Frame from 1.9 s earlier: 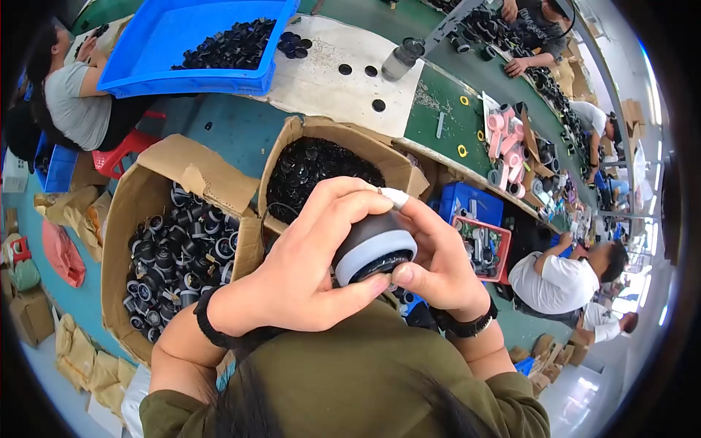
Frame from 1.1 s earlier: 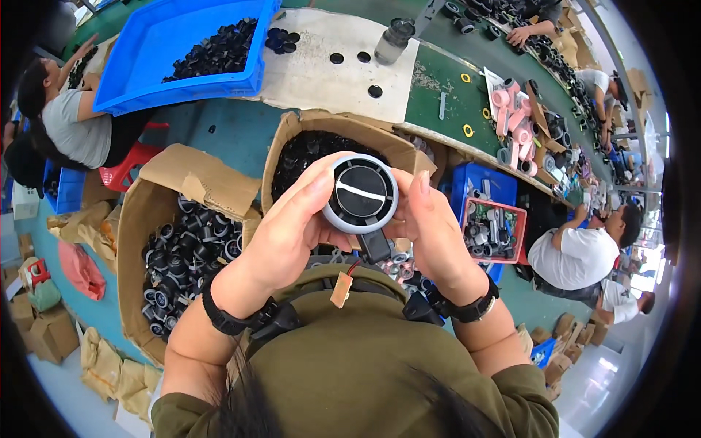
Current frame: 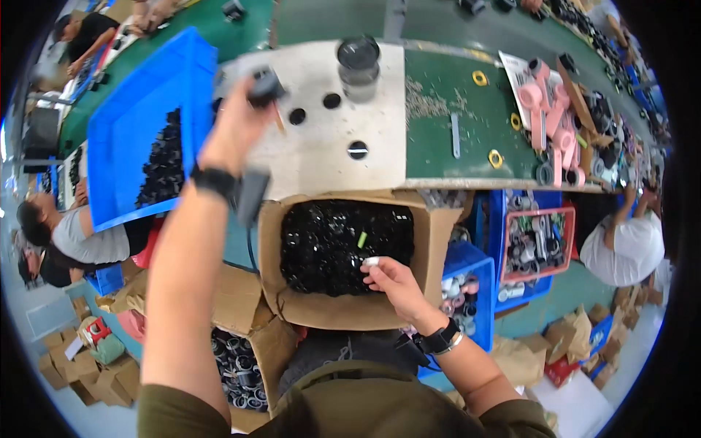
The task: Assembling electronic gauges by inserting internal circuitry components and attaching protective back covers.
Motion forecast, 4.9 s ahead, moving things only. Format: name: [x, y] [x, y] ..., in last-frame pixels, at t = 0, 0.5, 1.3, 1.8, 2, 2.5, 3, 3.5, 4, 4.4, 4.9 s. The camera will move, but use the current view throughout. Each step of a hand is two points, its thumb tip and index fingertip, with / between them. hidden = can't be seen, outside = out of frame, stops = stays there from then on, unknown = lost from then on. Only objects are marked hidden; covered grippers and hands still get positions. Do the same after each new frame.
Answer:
black gauge housing with grey rim: hidden hidden hidden [222, 297] [203, 313] [170, 383] outside outside outside outside outside
round black cover: hidden hidden [400, 231] [386, 262] [370, 268] [224, 399] outside outside outside outside outside
left hand: [249, 79]/[262, 76] [247, 126]/[258, 122] [189, 344]/[193, 345] [238, 305]/[227, 294] [213, 314]/[196, 312] [168, 410]/[162, 350] outside/[214, 415] outside outside/[221, 433] outside outside
right hand: [372, 269]/[365, 265] [379, 245]/[379, 244] [392, 238]/[394, 224] [379, 274]/[384, 255] [362, 280]/[366, 260] [240, 411]/[207, 386] outside outside outside outside outside

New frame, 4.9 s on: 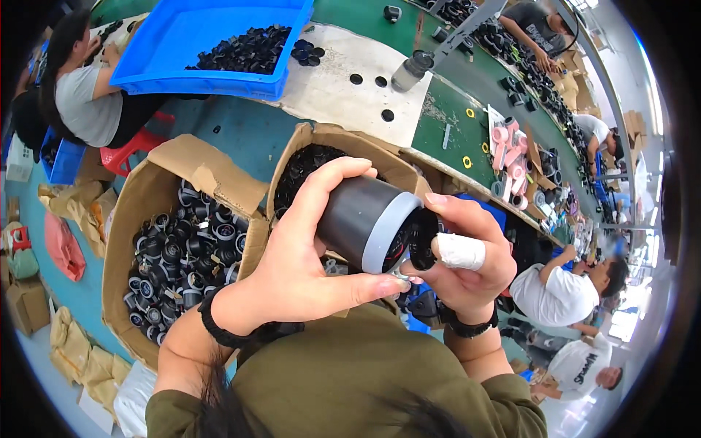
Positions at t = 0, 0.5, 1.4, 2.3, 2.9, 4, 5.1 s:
black gauge housing with grey rim: [368, 223] [375, 222] [378, 227] [356, 212] [354, 218] [365, 220] hidden
round black cover: [423, 239] [429, 239] [407, 240] [369, 224] [369, 224] [396, 197] hidden
left hand: [392, 293]/[370, 161] [389, 288]/[362, 160] [388, 286]/[366, 163] [377, 240]/[358, 169] [364, 226]/[359, 170] [398, 203]/[386, 171] [315, 176]/[315, 178]
right hand: [403, 267]/[428, 238] [409, 267]/[432, 245] [392, 274]/[407, 244] [371, 250]/[381, 209] [387, 220]/[374, 165] [402, 176]/[387, 177] [371, 192]/[371, 190]

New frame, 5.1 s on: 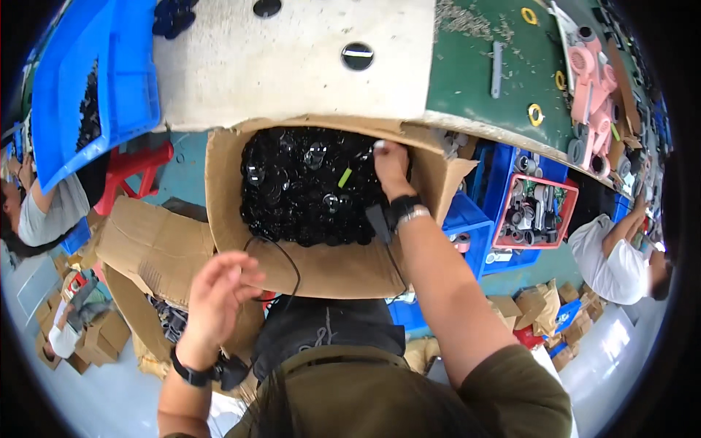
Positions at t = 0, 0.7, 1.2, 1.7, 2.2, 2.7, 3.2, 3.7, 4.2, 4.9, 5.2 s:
black gauge housing with grey rim: hidden hidden [202, 263] [168, 280] [186, 419] outside outside outside outside outside outside
round black cover: hidden hidden hidden [320, 244] outside hidden outside hidden hidden outside outside
left hand: [235, 268]/[243, 255] [144, 310]/[144, 303] [208, 267]/[194, 254] [174, 284]/[169, 273] [143, 408]/[178, 395] outside outside outside unknown
right hand: [381, 155]/[382, 150] [397, 164]/[398, 159] [407, 166]/[404, 157] [312, 255]/[316, 234] outside unknown

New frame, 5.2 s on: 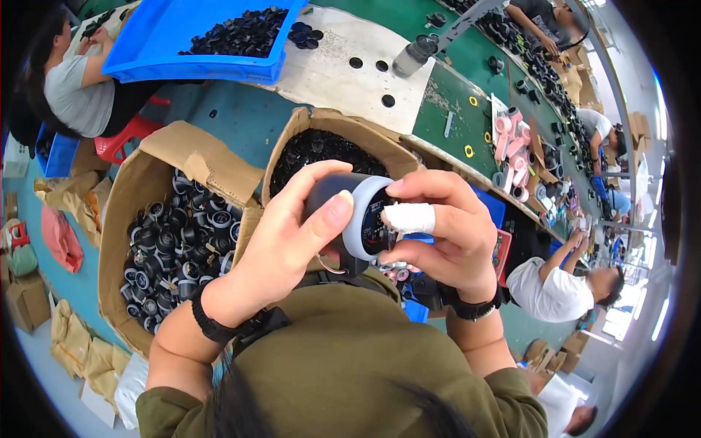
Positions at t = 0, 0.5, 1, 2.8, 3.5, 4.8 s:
black gauge housing with grey rim: [353, 216] [351, 211] [349, 201] hidden hidden hidden
round black cover: [389, 224] [376, 218] [366, 213] hidden hidden hidden
left hand: [349, 198]/[350, 172] [353, 199]/[343, 165] [374, 235]/[349, 156] [353, 24]/[347, 22] [145, 156]/[147, 154] [185, 207]/[225, 155]
right hand: [384, 258]/[389, 214] [376, 253]/[381, 211] [378, 264]/[382, 200] [366, 206]/[363, 209] [375, 182]/[379, 175] [295, 190]/[282, 132]

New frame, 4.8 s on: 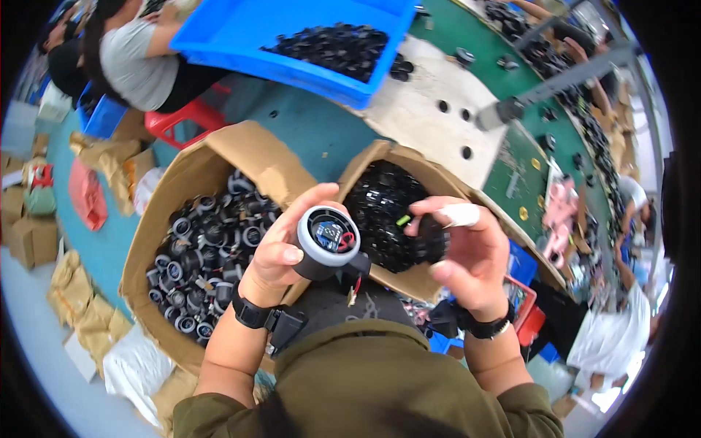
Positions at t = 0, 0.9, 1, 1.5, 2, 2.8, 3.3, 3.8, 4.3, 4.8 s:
black gauge housing with grey rim: [326, 242] [482, 298] [480, 289] [469, 299] [471, 313] [466, 329] [467, 324] [471, 320] [481, 316] [469, 298]
round black cover: [430, 238] [493, 344] [490, 341] [521, 317] [526, 330] [526, 345] [488, 334] [487, 332] [490, 329] [491, 316]
left hand: [294, 253]/[334, 195] [476, 285]/[484, 252] [470, 266]/[483, 245] [452, 250]/[485, 254] [460, 272]/[487, 265] [457, 286]/[481, 277] [452, 273]/[474, 267] [464, 270]/[473, 267] [485, 351]/[481, 255] [458, 329]/[475, 249]
right hand: [431, 271]/[437, 214] [476, 360]/[498, 345] [474, 353]/[498, 339] [502, 341]/[535, 309] [499, 363]/[531, 326] [499, 363]/[533, 344] [484, 349]/[502, 344] [491, 343]/[505, 337] [488, 346]/[505, 336] [488, 330]/[502, 317]

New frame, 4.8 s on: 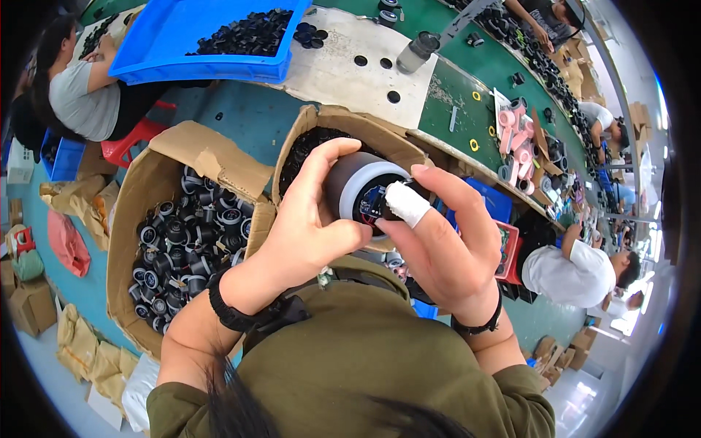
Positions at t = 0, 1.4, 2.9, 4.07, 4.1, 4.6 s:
black gauge housing with grey rim: [367, 193] [381, 187] [391, 192] [378, 186] [372, 182] [362, 169]
round black cover: [396, 205] [403, 220] [408, 210] [389, 187] [383, 181] [381, 154]
left hand: [365, 230]/[359, 143] [355, 227]/[332, 140] [388, 242]/[356, 140] [386, 194]/[372, 132] [383, 177]/[370, 129] [387, 155]/[369, 129]
right hand: [405, 226]/[407, 200] [389, 250]/[408, 214] [391, 239]/[417, 195] [400, 186]/[395, 140] [400, 174]/[390, 138] [392, 155]/[388, 133]

